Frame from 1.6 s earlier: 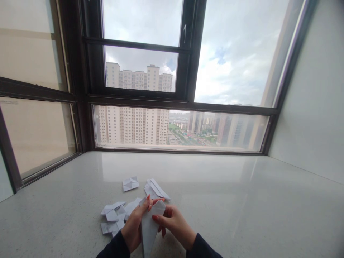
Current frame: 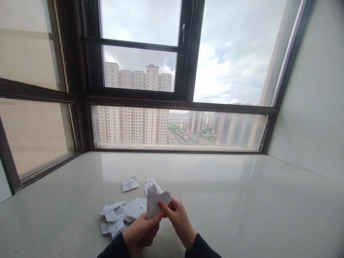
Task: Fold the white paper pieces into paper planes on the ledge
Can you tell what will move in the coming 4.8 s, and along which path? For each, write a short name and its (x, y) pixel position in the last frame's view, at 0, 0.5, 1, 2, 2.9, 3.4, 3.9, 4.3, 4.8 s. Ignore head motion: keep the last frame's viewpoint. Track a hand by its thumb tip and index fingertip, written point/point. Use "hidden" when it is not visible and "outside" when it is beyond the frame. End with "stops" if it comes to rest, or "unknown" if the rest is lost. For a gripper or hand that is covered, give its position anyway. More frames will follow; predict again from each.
triangular white paper plane: (156, 201) (156, 201) (156, 215) (159, 220) (161, 215) (165, 205) (164, 204) (163, 204) (182, 184)
left hand: (162, 212)/(159, 223) (160, 207)/(166, 225) (163, 221)/(167, 247) (163, 237)/(175, 255) (164, 224)/(172, 240) (157, 203)/(167, 223) (157, 204)/(166, 222) (156, 205)/(162, 218) (159, 207)/(163, 222)
right hand: (160, 204)/(159, 207) (159, 205)/(159, 209) (159, 208)/(161, 214) (160, 214)/(167, 221) (163, 207)/(165, 217) (166, 198)/(164, 207) (165, 200)/(164, 208) (165, 201)/(161, 204) (182, 183)/(181, 190)

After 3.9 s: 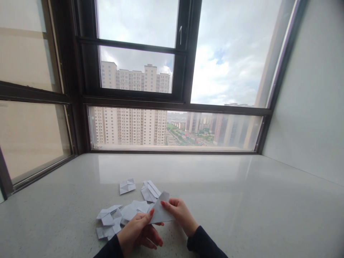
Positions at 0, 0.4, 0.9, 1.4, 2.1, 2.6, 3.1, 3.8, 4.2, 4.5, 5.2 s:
triangular white paper plane: (161, 210) (160, 209) (179, 188) (187, 180) (186, 179) stops
long folded white paper: (153, 189) (153, 189) (153, 189) (153, 189) (153, 189) (153, 189) (155, 188) (141, 202) (147, 209) (146, 211) hidden
long folded white paper: (147, 193) (147, 193) (147, 193) (147, 193) (147, 193) (147, 193) (147, 193) (147, 193) (147, 193) (144, 186) (152, 209)
left hand: (154, 208)/(163, 225) (153, 208)/(159, 221) (156, 210)/(160, 225) (157, 209)/(162, 228) (159, 210)/(162, 231) (160, 213)/(162, 230) (159, 214)/(163, 231) (148, 201)/(156, 203) (153, 210)/(153, 208) (153, 212)/(153, 209) (158, 224)/(161, 216)
right hand: (163, 203)/(161, 211) (162, 204)/(158, 207) (179, 185)/(178, 192) (191, 180)/(194, 186) (191, 179)/(197, 178) (187, 177)/(189, 174) (162, 201)/(161, 200) (164, 208)/(153, 208) (159, 194)/(157, 191) (152, 193)/(153, 193) (165, 206)/(161, 205)

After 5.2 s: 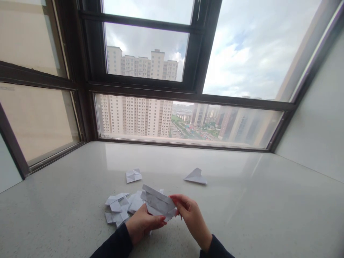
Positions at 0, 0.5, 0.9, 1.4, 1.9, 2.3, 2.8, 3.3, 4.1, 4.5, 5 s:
long folded white paper: (159, 201) (158, 202) (158, 203) (158, 204) (162, 204) (184, 183) (180, 186) (179, 187) (169, 196) (176, 188) (169, 195)
long folded white paper: (163, 199) (163, 199) (163, 199) (163, 199) (163, 199) (163, 199) (163, 199) (163, 199) (165, 211) (169, 208) (153, 193)
square folded white paper: (137, 201) (137, 201) (137, 201) (137, 201) (137, 201) (137, 201) (148, 199) (137, 188) stops
left hand: (166, 218)/(168, 209) (164, 208)/(164, 201) (160, 199)/(164, 198) (160, 199)/(165, 199) (161, 200)/(168, 197) (144, 186)/(147, 182) (143, 211)/(150, 194) (162, 216)/(158, 199) (162, 207)/(162, 208) (168, 219)/(167, 195) (159, 199)/(161, 195)
right hand: (174, 200)/(168, 198) (172, 202)/(167, 202) (173, 202)/(168, 202) (173, 200)/(173, 192) (170, 206)/(170, 210) (189, 188)/(191, 193) (185, 190)/(187, 198) (184, 191)/(186, 200) (178, 198)/(174, 194) (183, 192)/(179, 189) (177, 196)/(175, 200)

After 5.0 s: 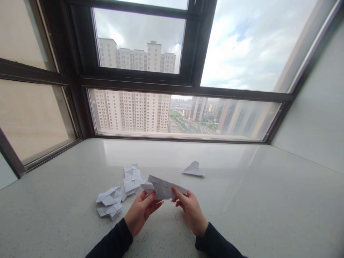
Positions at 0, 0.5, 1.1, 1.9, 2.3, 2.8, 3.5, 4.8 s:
long folded white paper: (166, 188) (163, 192) (163, 193) (160, 192) (161, 194) (161, 193) (179, 186) (198, 184)
left hand: (157, 192)/(158, 189) (156, 198)/(159, 191) (161, 204)/(162, 192) (153, 188)/(158, 189) (155, 189)/(160, 191) (154, 190)/(158, 192) (157, 193)/(159, 193) (158, 199)/(162, 198)
right hand: (174, 189)/(172, 193) (173, 192)/(171, 184) (172, 193)/(168, 194) (170, 192)/(174, 187) (174, 189)/(172, 192) (174, 189)/(174, 193) (188, 180)/(189, 184) (207, 180)/(209, 178)

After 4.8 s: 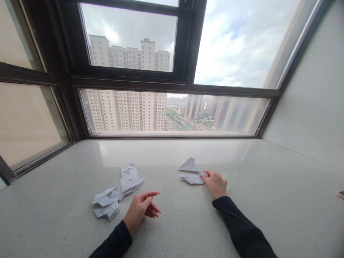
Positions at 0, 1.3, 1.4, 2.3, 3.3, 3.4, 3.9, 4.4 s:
square folded white paper: (131, 181) (136, 183) (136, 183) (165, 187) (163, 188) (162, 188) (164, 186) (160, 193)
left hand: (155, 197)/(159, 195) (135, 192)/(135, 180) (134, 191)/(136, 181) (143, 194)/(141, 178) (150, 191)/(145, 185) (152, 191)/(146, 187) (150, 186)/(144, 176) (156, 204)/(157, 183)
right hand: (203, 175)/(204, 173) (165, 198)/(158, 191) (165, 198)/(158, 192) (170, 184)/(170, 179) (169, 186)/(170, 177) (168, 186)/(169, 178) (169, 185)/(170, 178) (164, 190)/(166, 181)

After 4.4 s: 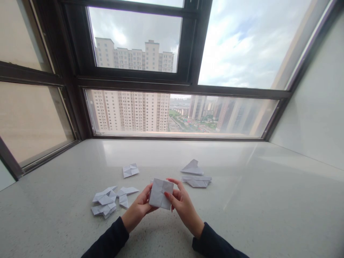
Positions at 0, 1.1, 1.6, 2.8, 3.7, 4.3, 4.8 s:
square folded white paper: (131, 171) (131, 171) (131, 171) (131, 171) (131, 169) (166, 194) (163, 197)
left hand: (157, 206)/(159, 184) (157, 197)/(150, 175) (156, 197)/(163, 192) (158, 199)/(161, 183) (130, 174)/(130, 170) (153, 206)/(166, 188) (160, 194)/(152, 177)
right hand: (166, 192)/(168, 182) (164, 195)/(165, 183) (164, 194)/(167, 181) (163, 196)/(160, 200) (165, 193)/(165, 200) (167, 194)/(166, 202) (165, 195)/(164, 204)

